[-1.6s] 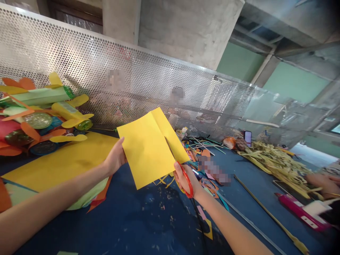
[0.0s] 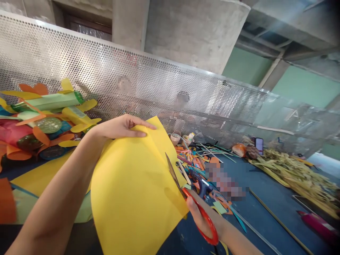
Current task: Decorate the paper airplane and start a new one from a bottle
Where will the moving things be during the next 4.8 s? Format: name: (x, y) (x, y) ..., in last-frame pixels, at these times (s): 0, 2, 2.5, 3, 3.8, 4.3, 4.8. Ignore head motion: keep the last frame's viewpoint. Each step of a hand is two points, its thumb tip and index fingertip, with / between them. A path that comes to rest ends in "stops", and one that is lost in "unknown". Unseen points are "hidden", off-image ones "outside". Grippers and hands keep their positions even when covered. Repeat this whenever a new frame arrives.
yellow paper sheet: (137, 188) (137, 192) (140, 198) (145, 201) stops
left hand: (145, 136)/(155, 127) (146, 143)/(157, 132) (146, 154)/(163, 138) (152, 159)/(168, 141) (152, 159)/(169, 139) (152, 159)/(169, 140) (154, 157)/(169, 140)

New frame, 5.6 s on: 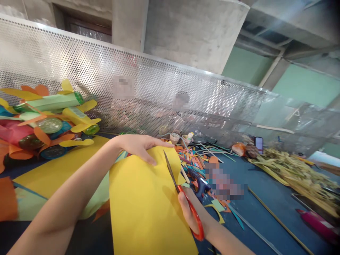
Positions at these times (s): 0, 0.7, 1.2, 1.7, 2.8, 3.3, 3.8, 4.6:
yellow paper sheet: (148, 204) (147, 204) (148, 204) (146, 204) (144, 207) (144, 207) (143, 207) (141, 208)
left hand: (156, 167)/(176, 147) (156, 167)/(175, 147) (156, 169)/(176, 147) (156, 168)/(176, 147) (157, 172)/(179, 151) (159, 174)/(180, 152) (159, 174)/(179, 152) (156, 172)/(178, 152)

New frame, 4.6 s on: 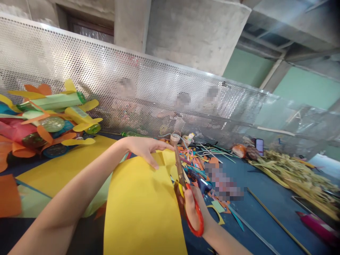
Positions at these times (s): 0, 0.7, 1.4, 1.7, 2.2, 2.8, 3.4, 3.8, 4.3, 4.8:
yellow paper sheet: (142, 207) (134, 180) (132, 178) (136, 169) (125, 171) (146, 203) (157, 198) (169, 186) (175, 185) (176, 181)
red and yellow scissors: (185, 186) (173, 175) (172, 175) (181, 199) stops
green plastic bottle: (132, 135) (132, 135) (132, 135) (132, 135) (137, 138) (140, 139) (147, 136) (141, 154) (140, 172) (145, 171)
yellow paper offcut strip: (171, 163) (142, 155) stops
left hand: (158, 172)/(179, 152) (132, 150)/(145, 143) (137, 148)/(151, 141) (140, 137)/(152, 124) (152, 166)/(174, 144) (130, 138)/(132, 126) (140, 145)/(139, 132) (148, 167)/(153, 150) (150, 162)/(152, 155) (157, 160)/(160, 151)
right hand: (184, 187)/(184, 204) (177, 181)/(177, 175) (174, 180)/(173, 177) (164, 188)/(160, 177) (165, 203)/(172, 166) (167, 188)/(167, 187) (174, 177)/(173, 175) (185, 167)/(184, 169) (187, 166)/(187, 167) (183, 171)/(181, 169)

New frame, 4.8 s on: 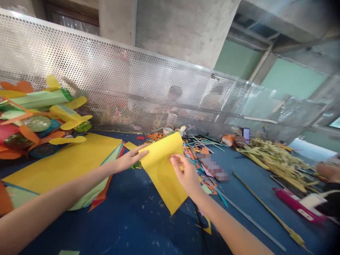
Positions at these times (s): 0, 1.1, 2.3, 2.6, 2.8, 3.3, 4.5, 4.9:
yellow paper sheet: (166, 170) (164, 147) (164, 145) (163, 149) (165, 149) (168, 151) (170, 164) (172, 165)
green plastic bottle: (137, 163) (171, 161) (170, 156) (169, 158) (170, 157) (170, 157) (167, 160) (169, 166)
left hand: (148, 152)/(151, 144) (157, 184)/(159, 162) (156, 175)/(151, 154) (158, 178)/(159, 161) (159, 178)/(158, 161) (159, 185)/(159, 161) (163, 184)/(163, 163) (162, 184)/(161, 160)
right hand: (172, 160)/(171, 159) (165, 173)/(164, 160) (170, 167)/(172, 152) (168, 169)/(168, 156) (169, 168)/(170, 156) (175, 162)/(176, 149) (171, 164)/(174, 150) (175, 160)/(175, 150)

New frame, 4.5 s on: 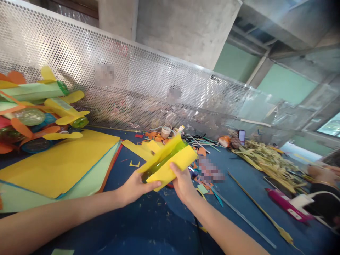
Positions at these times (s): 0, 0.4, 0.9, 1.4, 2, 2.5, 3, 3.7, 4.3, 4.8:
green plastic bottle: (166, 159) (168, 165) hidden hidden hidden hidden (169, 169) (169, 165) (166, 162) (165, 161)
left hand: (162, 183)/(162, 162) (161, 183)/(161, 159) (157, 180)/(165, 163) (153, 183)/(166, 167) (158, 186)/(169, 170) (158, 186)/(171, 172) (161, 190)/(171, 171) (161, 188)/(171, 171) (159, 182)/(162, 154) (161, 180)/(159, 151)
right hand: (170, 163)/(173, 149) (175, 159)/(175, 149) (175, 159)/(177, 150) (175, 161)/(176, 151) (176, 159)/(174, 155) (183, 154)/(182, 148) (181, 152)/(178, 148) (183, 149)/(177, 147) stops

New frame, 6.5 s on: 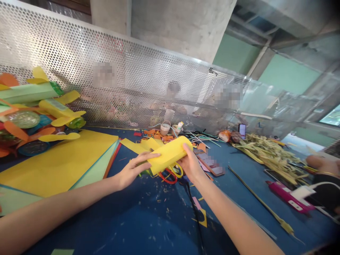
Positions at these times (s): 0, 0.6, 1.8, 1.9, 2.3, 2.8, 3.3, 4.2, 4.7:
yellow paper sheet: (169, 155) (166, 157) (147, 176) (147, 176) (146, 176) (147, 175) (147, 176) (150, 171) (145, 152)
green plastic bottle: (165, 159) (163, 160) (145, 176) (145, 176) (145, 176) (146, 175) (145, 175) (148, 171) (142, 153)
left hand: (151, 164)/(158, 157) (156, 177)/(162, 156) (135, 182)/(149, 165) (135, 182)/(149, 165) (139, 170)/(149, 163) (139, 168)/(148, 165) (138, 172)/(146, 168) (136, 176)/(145, 162) (137, 161)/(138, 149)
right hand: (183, 145)/(179, 143) (178, 147)/(176, 145) (157, 173)/(156, 165) (157, 173)/(156, 164) (156, 172)/(156, 164) (160, 167)/(154, 164) (159, 170)/(152, 169) (174, 157)/(169, 153) (182, 169)/(191, 178)

